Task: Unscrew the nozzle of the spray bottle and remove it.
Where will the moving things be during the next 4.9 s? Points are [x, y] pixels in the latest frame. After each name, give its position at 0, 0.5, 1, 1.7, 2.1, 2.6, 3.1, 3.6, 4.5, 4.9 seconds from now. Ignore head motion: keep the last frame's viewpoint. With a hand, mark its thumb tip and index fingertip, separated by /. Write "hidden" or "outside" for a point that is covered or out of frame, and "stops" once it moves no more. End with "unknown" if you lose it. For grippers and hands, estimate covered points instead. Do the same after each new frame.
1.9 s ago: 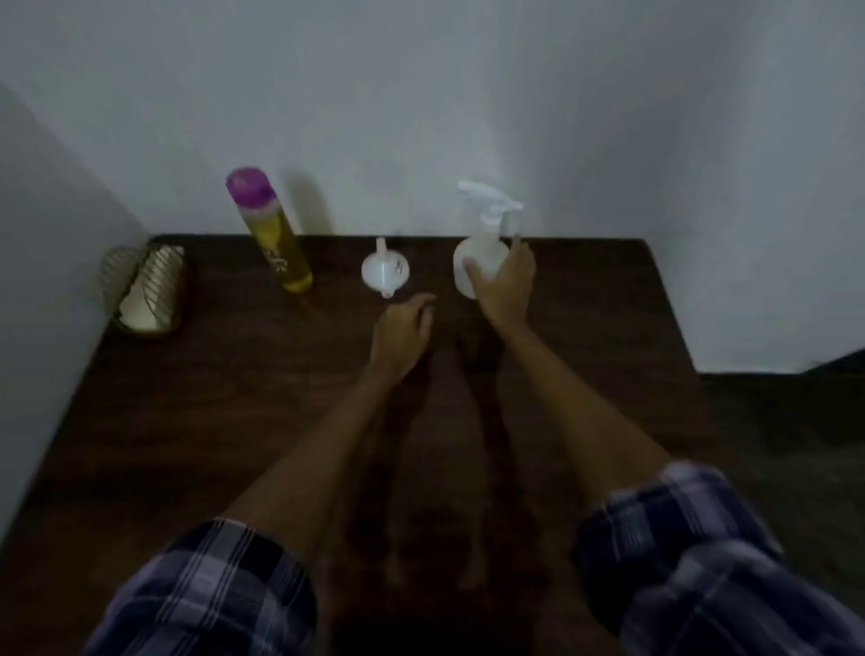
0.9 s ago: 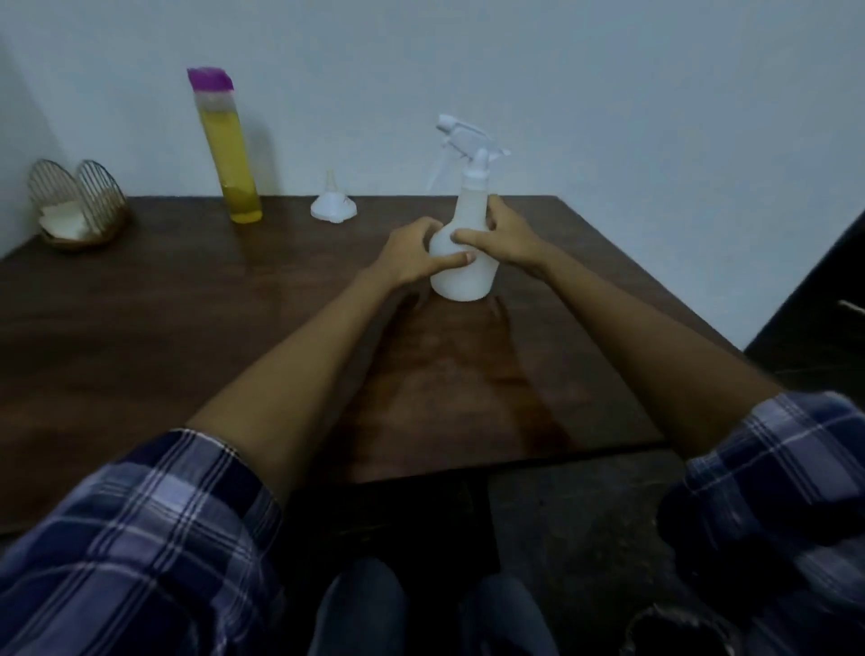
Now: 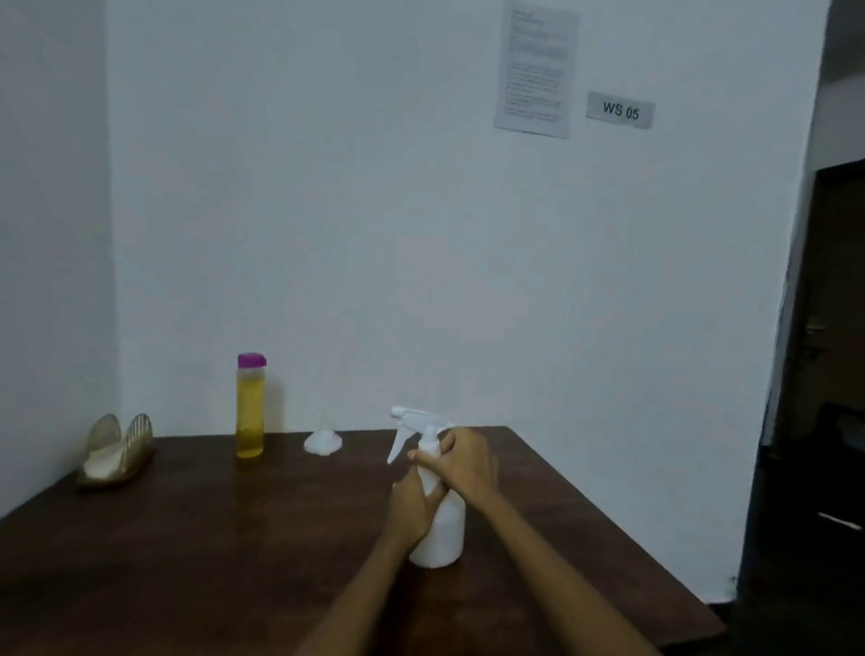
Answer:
white trigger spray nozzle with tube: [419, 422] [422, 429] [420, 428] [427, 428] [430, 429] [426, 423] [423, 420] [432, 436] [552, 390] [559, 429]
left hand: [447, 482]/[430, 461] [442, 474]/[430, 466] [448, 477]/[424, 470] [450, 482]/[426, 476] [450, 481]/[425, 474] [445, 477]/[425, 478] [450, 482]/[427, 479] [449, 481]/[427, 478] [450, 485]/[426, 486] [449, 484]/[426, 488]
right hand: [409, 448]/[438, 463] [419, 452]/[434, 465] [414, 445]/[444, 445] [405, 398]/[437, 424] [428, 387]/[426, 387] [402, 442]/[436, 430] [425, 423]/[443, 427] [436, 431]/[448, 437] [549, 387]/[544, 392] [559, 421]/[559, 418]

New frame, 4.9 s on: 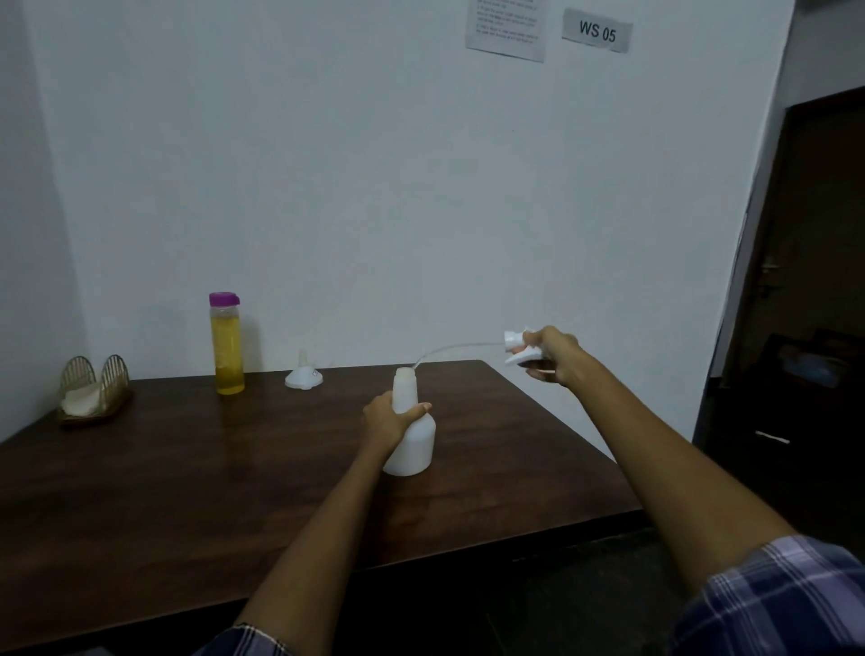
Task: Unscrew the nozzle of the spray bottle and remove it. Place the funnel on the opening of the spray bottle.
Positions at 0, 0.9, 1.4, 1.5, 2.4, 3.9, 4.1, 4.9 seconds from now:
white trigger spray nozzle with tube: [527, 345] [534, 357] [573, 338] [571, 339] [529, 414] [534, 453] stops
small white funnel: [303, 376] [303, 376] [303, 376] [303, 376] [303, 376] [303, 376] [301, 377] [271, 378]
left hand: [427, 403]/[405, 409] [427, 403]/[404, 406] [427, 403]/[404, 404] [427, 403]/[404, 405] [435, 400]/[410, 402] [212, 430]/[198, 429] [212, 418]/[184, 413] [214, 390]/[192, 400]
right hand: [528, 340]/[528, 339] [531, 350]/[533, 353] [572, 339]/[567, 340] [570, 340]/[564, 342] [526, 426]/[533, 411] [269, 378]/[286, 370] [279, 384]/[305, 371] [251, 359]/[282, 369]

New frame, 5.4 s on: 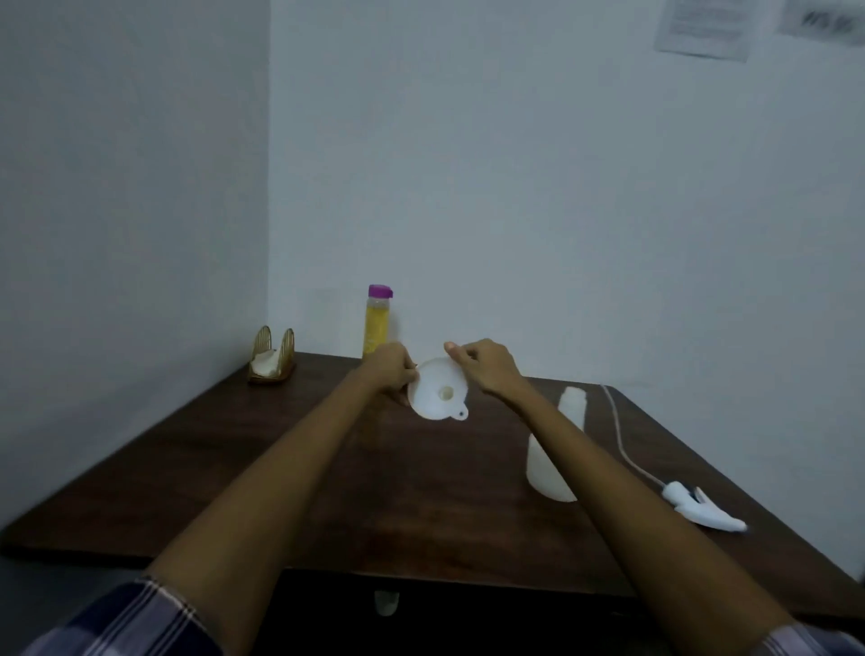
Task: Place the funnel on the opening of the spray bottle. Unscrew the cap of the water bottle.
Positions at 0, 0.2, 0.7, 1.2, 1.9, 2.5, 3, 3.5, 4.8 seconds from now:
small white funnel: [438, 390] [483, 378] [593, 339] [595, 352] [583, 369] stops
clear water bottle with yellow liquid: [376, 329] [376, 329] [376, 329] [376, 329] [376, 329] [376, 329] [374, 337] [380, 347] [427, 423]
purple bottle cap: [380, 291] [380, 291] [380, 291] [380, 291] [380, 291] [380, 291] [379, 292] [387, 297] [432, 338]
left hand: [414, 373]/[411, 388] [471, 356]/[467, 362] [575, 319]/[554, 346] [568, 342]/[563, 348] [516, 366]/[504, 384] [309, 411]/[302, 401] unknown
right hand: [446, 341]/[475, 372] [487, 347]/[512, 371] [632, 330]/[628, 331] [627, 343]/[633, 349] [552, 300]/[559, 300] [390, 365]/[400, 364] [356, 337]/[389, 327] [367, 352]/[387, 344] [411, 327]/[438, 332]

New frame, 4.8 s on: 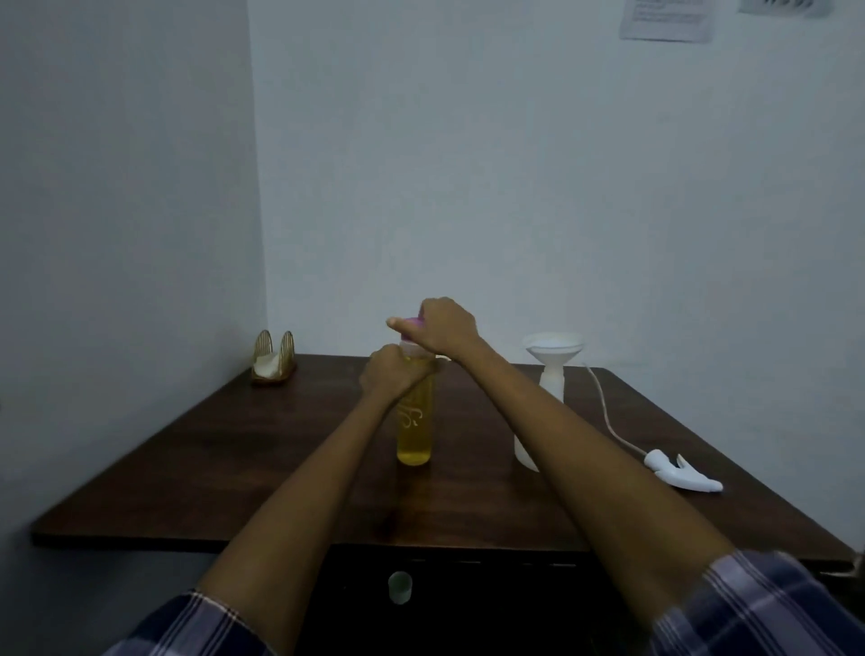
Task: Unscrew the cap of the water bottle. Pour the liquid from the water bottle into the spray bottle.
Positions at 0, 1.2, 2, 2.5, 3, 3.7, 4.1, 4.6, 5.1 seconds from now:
purple bottle cap: [414, 326] [420, 329] [420, 328] [420, 329] [455, 241] [671, 393] [663, 418] [651, 439] [651, 439]
left hand: [441, 358]/[410, 361] [442, 368]/[415, 356] [442, 368]/[416, 355] [443, 370]/[416, 355] [443, 372]/[419, 362] [546, 401]/[524, 388] [567, 395]/[547, 389] [560, 397]/[541, 398] [481, 394]/[470, 423]
right hand: [394, 317]/[421, 321] [397, 326]/[426, 311] [408, 323]/[420, 311] [395, 327]/[429, 313] [446, 260]/[451, 237] [640, 394]/[661, 386] [638, 423]/[659, 409] [649, 380]/[670, 374] [527, 321]/[533, 298]

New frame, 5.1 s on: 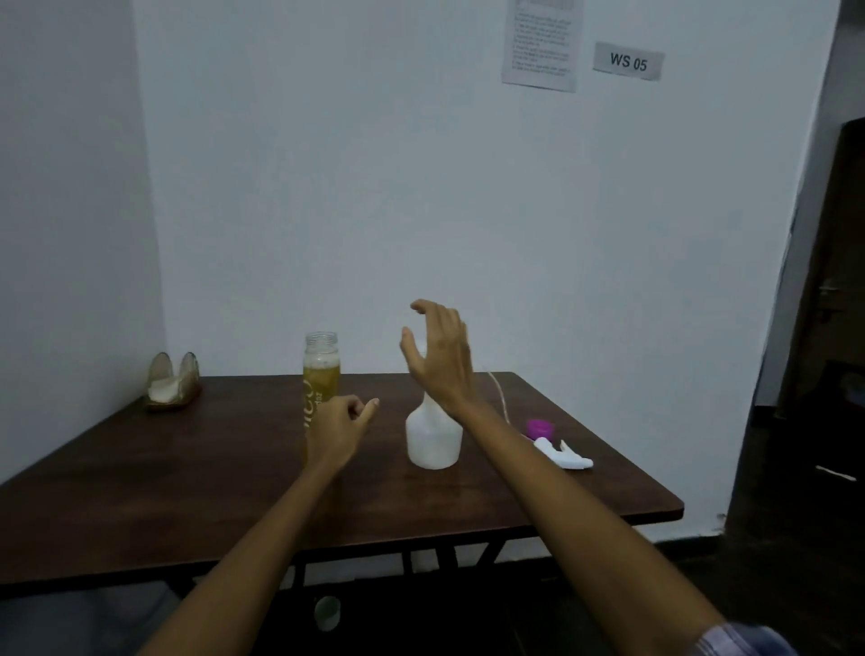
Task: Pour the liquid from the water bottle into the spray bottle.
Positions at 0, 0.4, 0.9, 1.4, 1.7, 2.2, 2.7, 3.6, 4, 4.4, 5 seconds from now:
clear water bottle with yellow liquid: [320, 387] [320, 387] [316, 410] [388, 425] [481, 393] [515, 370] [510, 366] [516, 363] stops
left hand: [376, 399]/[365, 428] [272, 403]/[271, 431] [267, 404]/[264, 431] [324, 372]/[320, 404] [388, 329]/[404, 370] [408, 351]/[415, 359] stops
right hand: [408, 329]/[415, 308] [296, 382]/[336, 336] [288, 382]/[311, 369] [359, 400]/[367, 391] [451, 372]/[460, 364] [480, 355]/[495, 348] [472, 366]/[483, 350] [482, 371]/[493, 350] stops

